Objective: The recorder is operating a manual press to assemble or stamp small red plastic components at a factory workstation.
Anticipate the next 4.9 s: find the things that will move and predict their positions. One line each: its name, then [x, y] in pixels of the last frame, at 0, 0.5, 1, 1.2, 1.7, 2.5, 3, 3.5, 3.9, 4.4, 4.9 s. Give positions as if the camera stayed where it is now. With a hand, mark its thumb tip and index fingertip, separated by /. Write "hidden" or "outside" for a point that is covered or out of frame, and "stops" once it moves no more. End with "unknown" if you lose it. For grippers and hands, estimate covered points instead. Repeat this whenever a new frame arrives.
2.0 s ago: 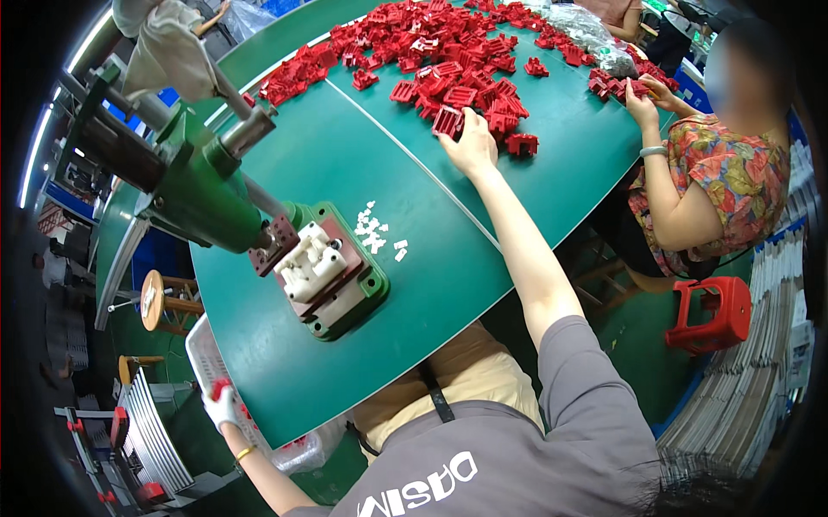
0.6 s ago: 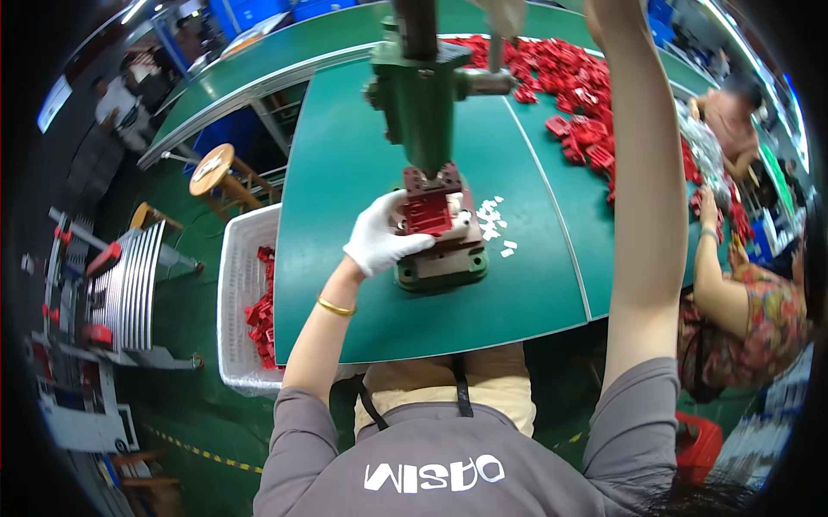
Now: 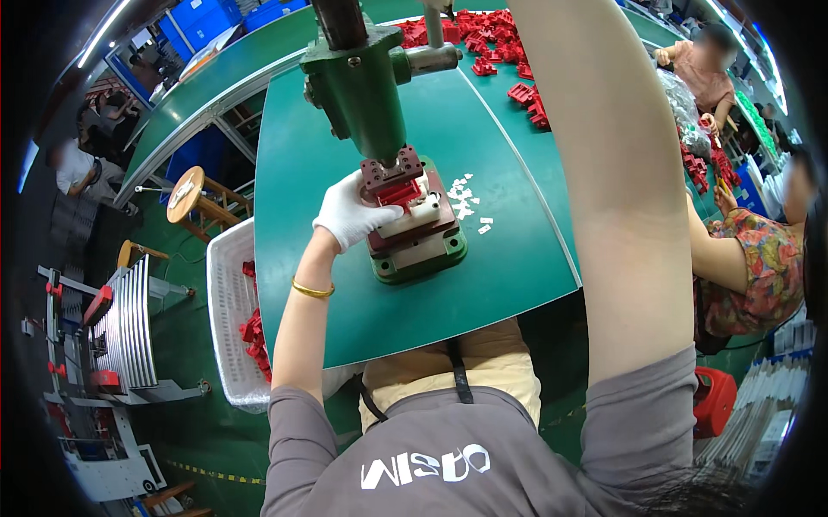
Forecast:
red plastic housing: [397, 193] [405, 193] [400, 208] [400, 208] [400, 208] [400, 208] [407, 186] [408, 186] [414, 183] [402, 188] [412, 240]
cloth-wrapped press lever: [432, 16] [446, 22] [479, 40] [544, 258] [524, 278] [513, 263] hidden hidden hidden hidden hidden
left hand: [399, 210]/[388, 180] [404, 209]/[393, 176] [381, 247]/[348, 205] [373, 266]/[340, 227] [381, 289]/[355, 253] [369, 263]/[339, 226] [402, 199]/[381, 171] [411, 200]/[399, 175] [410, 201]/[399, 173] [403, 214]/[377, 184] [404, 263]/[391, 238]

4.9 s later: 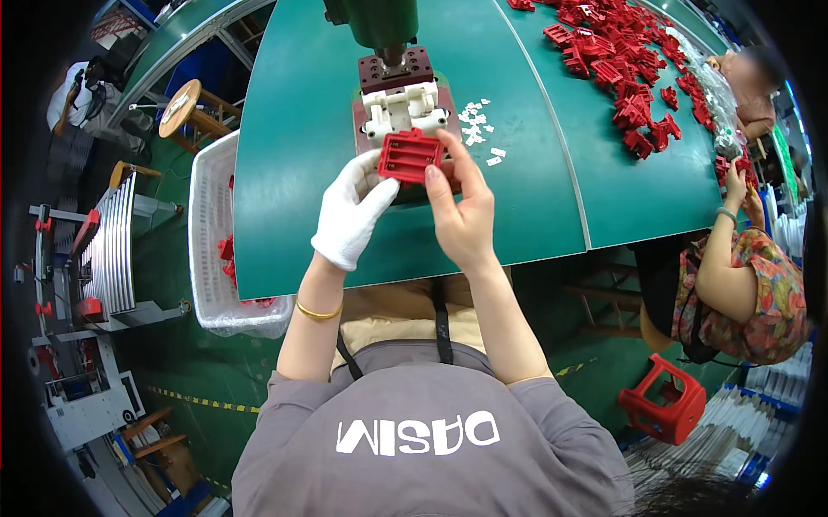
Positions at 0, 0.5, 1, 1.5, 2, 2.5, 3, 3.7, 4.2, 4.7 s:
red plastic housing: [409, 156] [387, 178] [274, 189] hidden hidden hidden hidden hidden hidden hidden
bunch of red plastic housings: [615, 85] [615, 85] [615, 85] [615, 85] [615, 85] [612, 99] [608, 95] [567, 107] [551, 105] [572, 121]
small cluster of red plastic housings: hidden hidden hidden hidden hidden hidden hidden [694, 97] [694, 97] [669, 80]
left hand: [396, 183]/[385, 153] [375, 198]/[373, 176] [251, 193]/[267, 187] [215, 212]/[214, 205] [524, 214]/[542, 177] [584, 40]/[570, 21] [592, 58]/[584, 49] [553, 73]/[547, 62] [541, 49]/[522, 35] [618, 74]/[604, 51]
right hand: [431, 172]/[439, 136] [399, 202]/[413, 153] [406, 204]/[422, 140] unknown

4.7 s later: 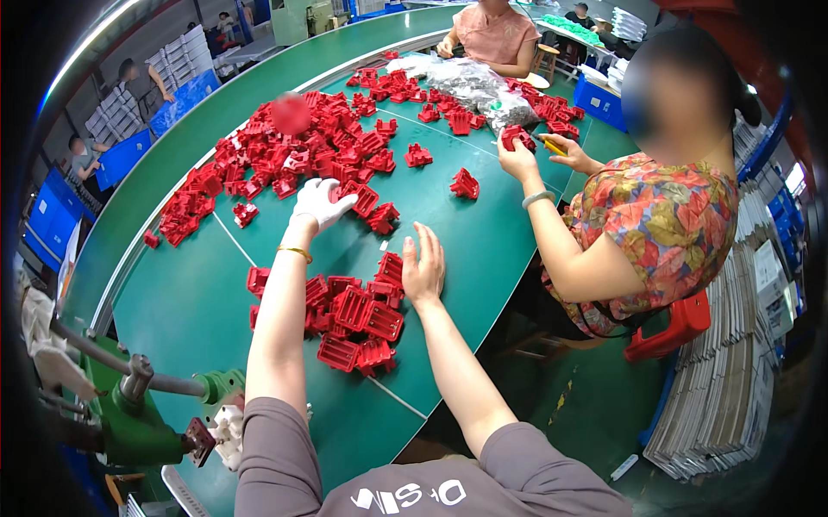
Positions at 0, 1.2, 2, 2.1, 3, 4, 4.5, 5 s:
small cluster of red plastic housings: [362, 204] [394, 225] [363, 290] [361, 293] hidden hidden hidden hidden
red plastic housing: hidden hidden hidden hidden [342, 402] [260, 513] [253, 491] [227, 431]
left hand: [355, 201]/[335, 184] [385, 213]/[360, 204] [384, 254]/[378, 230] [385, 258]/[378, 234] [332, 486]/[284, 445] outside/[241, 499] [276, 504]/[235, 471] [239, 439]/[211, 414]
right hand: [406, 240]/[418, 223] [391, 243]/[402, 226] [420, 223]/[447, 206] [430, 214]/[460, 198] [362, 416]/[346, 387] outside/[251, 485] [299, 490]/[279, 462] [316, 476]/[308, 466]

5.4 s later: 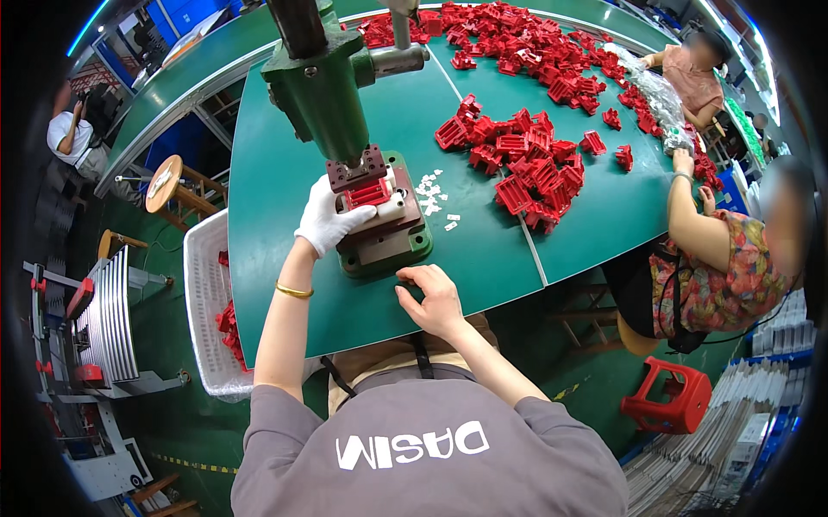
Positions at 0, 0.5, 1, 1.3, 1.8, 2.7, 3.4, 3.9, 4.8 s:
cloth-wrapped press lever: [402, 5] [412, 4] [411, 30] [426, 255] [434, 239] [444, 237] [451, 231] [506, 178] [391, 32]
left hand: [372, 208]/[364, 177] [348, 261]/[315, 220] [358, 310]/[343, 280] [375, 313]/[361, 282] [381, 316]/[368, 287] [398, 314]/[385, 286] [394, 323]/[382, 295] [370, 293]/[348, 260] [377, 205]/[366, 171]
right hand: [402, 288]/[403, 275] outside unknown

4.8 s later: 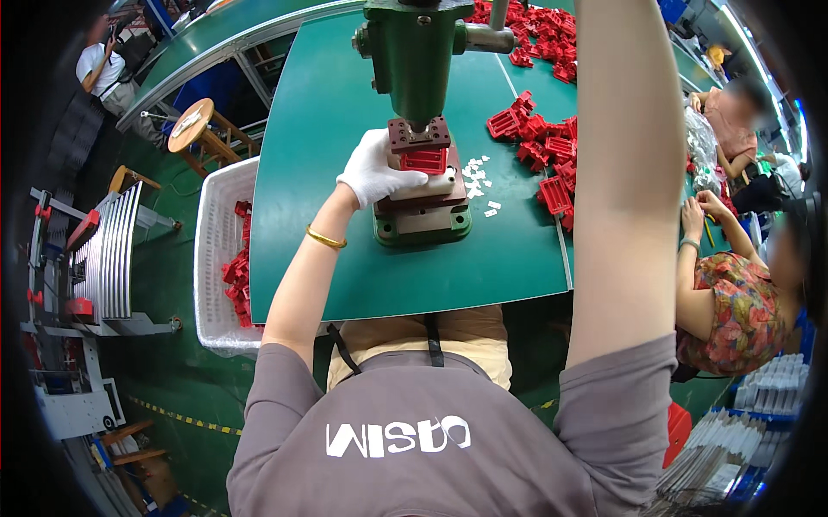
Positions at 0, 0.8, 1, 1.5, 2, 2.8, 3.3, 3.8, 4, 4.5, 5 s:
cloth-wrapped press lever: [498, 10] outside outside outside stops
red plastic housing: [422, 160] [391, 218] [392, 223] [222, 249] hidden hidden hidden hidden hidden hidden hidden
red plastic housing: [555, 195] [555, 195] [555, 195] [555, 195] [549, 189] [519, 231] [514, 232] [518, 233] stops
left hand: [424, 177]/[417, 141] [399, 249]/[385, 189] [397, 251]/[383, 191] [223, 254]/[222, 249] [273, 238]/[262, 221] [482, 201]/[482, 197] stops
right hand: outside [417, 226]/[410, 201] [413, 231]/[408, 204] [546, 213]/[562, 204] [542, 205]/[548, 198] [513, 252]/[537, 236] [510, 251]/[533, 227] unknown

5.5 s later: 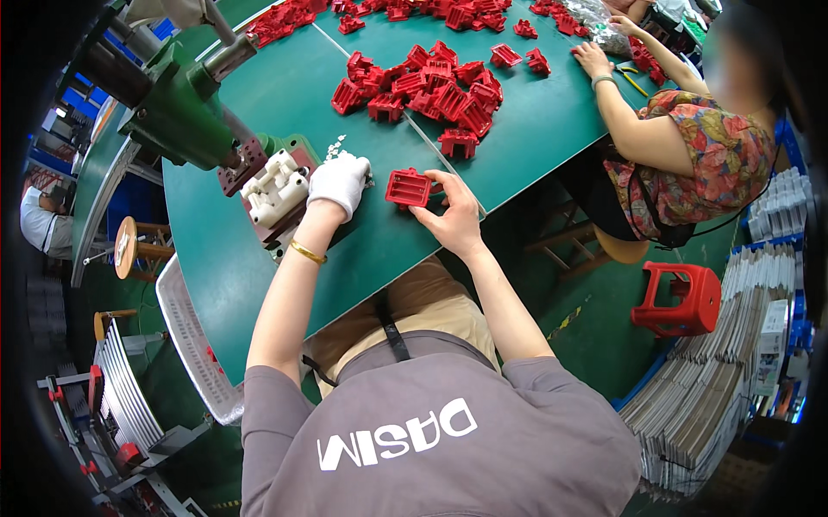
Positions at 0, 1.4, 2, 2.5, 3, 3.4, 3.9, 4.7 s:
red plastic housing: [408, 187] [405, 189] [403, 192] [404, 194] [400, 188] [461, 153] [567, 104] [563, 101]
left hand: [360, 175]/[360, 172] [376, 239]/[376, 221] [383, 257]/[381, 238] [384, 259]/[383, 228] [386, 243]/[376, 194] [381, 250]/[370, 205] [388, 254]/[378, 211] [550, 113]/[551, 92]
right hand: [415, 208]/[427, 174] [414, 210]/[424, 174] [413, 210]/[422, 173] [413, 212]/[421, 176] [409, 209]/[418, 173] [463, 176]/[483, 145] [560, 113]/[580, 105] [556, 114]/[574, 104]

